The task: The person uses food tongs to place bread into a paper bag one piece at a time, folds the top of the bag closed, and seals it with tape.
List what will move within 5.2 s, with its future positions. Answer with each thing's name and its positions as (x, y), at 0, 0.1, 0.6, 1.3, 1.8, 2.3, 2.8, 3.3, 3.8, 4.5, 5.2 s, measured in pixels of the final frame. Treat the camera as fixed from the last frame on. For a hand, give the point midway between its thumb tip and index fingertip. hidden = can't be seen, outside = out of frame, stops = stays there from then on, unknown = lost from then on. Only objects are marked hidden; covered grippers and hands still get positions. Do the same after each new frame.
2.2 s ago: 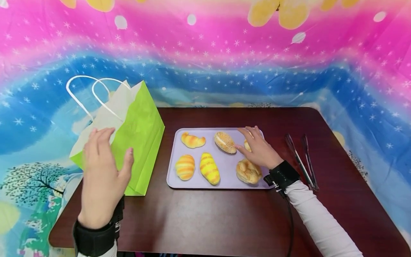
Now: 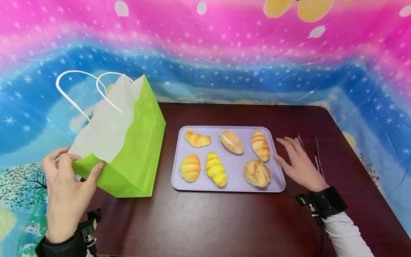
metal food tongs: (316, 156) (316, 156) (316, 156) (316, 156) (310, 160) (312, 155) (305, 150) (286, 152) (278, 152) (271, 152) (270, 152)
right hand: (277, 149) (280, 149) (315, 156) (317, 167) (315, 168) (324, 169) (319, 166) (300, 168) (292, 167) (283, 165) (281, 165)

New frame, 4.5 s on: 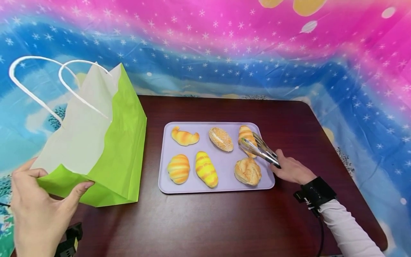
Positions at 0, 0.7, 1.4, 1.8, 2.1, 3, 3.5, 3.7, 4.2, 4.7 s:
green paper bag: (100, 138) (101, 139) (101, 138) (99, 139) (99, 140) (96, 142) (95, 143) stops
metal food tongs: (261, 150) (260, 150) (262, 150) (265, 147) (267, 144) (251, 130) (238, 125) (231, 121) (212, 117) (196, 112)
long orange-striped bread roll: (247, 141) (246, 142) (248, 142) (252, 137) (251, 133) (233, 118) (218, 112) (210, 109) (190, 103) (170, 98)
right hand: (272, 162) (271, 162) (272, 163) (276, 160) (276, 157) (265, 146) (253, 140) (247, 137) (231, 133) (217, 126)

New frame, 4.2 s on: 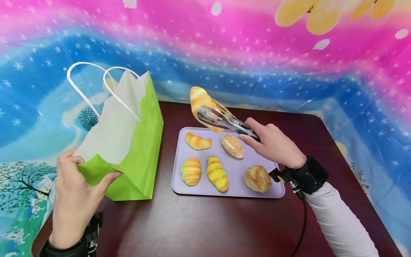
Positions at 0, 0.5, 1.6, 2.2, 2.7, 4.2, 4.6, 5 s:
metal food tongs: (228, 121) (214, 115) (182, 109) (151, 111) (129, 125) (139, 132) (145, 130) (161, 121)
long orange-striped bread roll: (207, 109) (189, 103) (152, 96) (115, 97) (90, 113) hidden hidden hidden
right hand: (244, 137) (232, 130) (203, 122) (179, 123) (157, 133) (163, 139) (168, 137) (185, 132)

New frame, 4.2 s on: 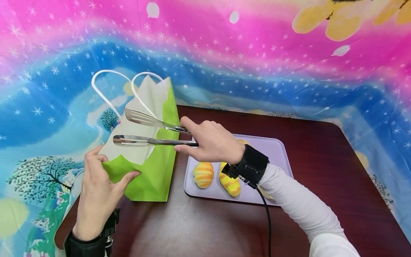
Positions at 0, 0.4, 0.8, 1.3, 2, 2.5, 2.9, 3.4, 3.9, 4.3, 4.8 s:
green paper bag: (145, 144) (147, 143) (147, 141) (149, 141) (150, 141) stops
metal food tongs: (159, 133) (164, 131) (179, 123) (221, 125) (260, 141) (266, 146) (267, 149) (267, 151) (267, 152) stops
right hand: (180, 140) (185, 139) (201, 134) (239, 139) (273, 154) (278, 160) (279, 162) (279, 162) (280, 163) (279, 164) (277, 165)

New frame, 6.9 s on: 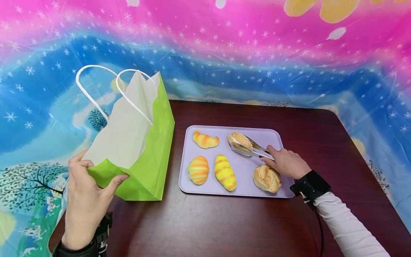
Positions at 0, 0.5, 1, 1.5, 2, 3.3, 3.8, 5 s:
metal food tongs: (254, 148) (255, 146) (254, 143) (249, 138) (244, 133) (239, 122) (238, 117) (225, 109)
oval sesame bun with cream stripe: (241, 143) (242, 140) (239, 136) (232, 131) (226, 123) (219, 109) (216, 104) (199, 96)
right hand: (265, 157) (268, 156) (266, 155) (262, 152) (259, 146) (256, 135) (254, 131) (243, 124)

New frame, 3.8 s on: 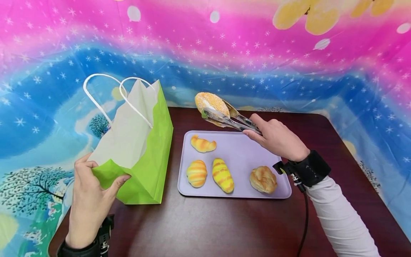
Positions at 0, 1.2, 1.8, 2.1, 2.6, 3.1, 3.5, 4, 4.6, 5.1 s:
metal food tongs: (233, 120) (220, 112) (211, 112) (206, 111) (193, 111) (185, 112) (174, 115) (165, 118) (152, 125) (145, 128)
oval sesame bun with cream stripe: (213, 108) (196, 100) (186, 98) (181, 98) (167, 98) (157, 99) (145, 102) (135, 107) (120, 115) (115, 120)
right hand: (249, 133) (237, 125) (230, 124) (226, 124) (214, 123) (207, 122) (198, 124) (191, 127) (178, 132) (172, 136)

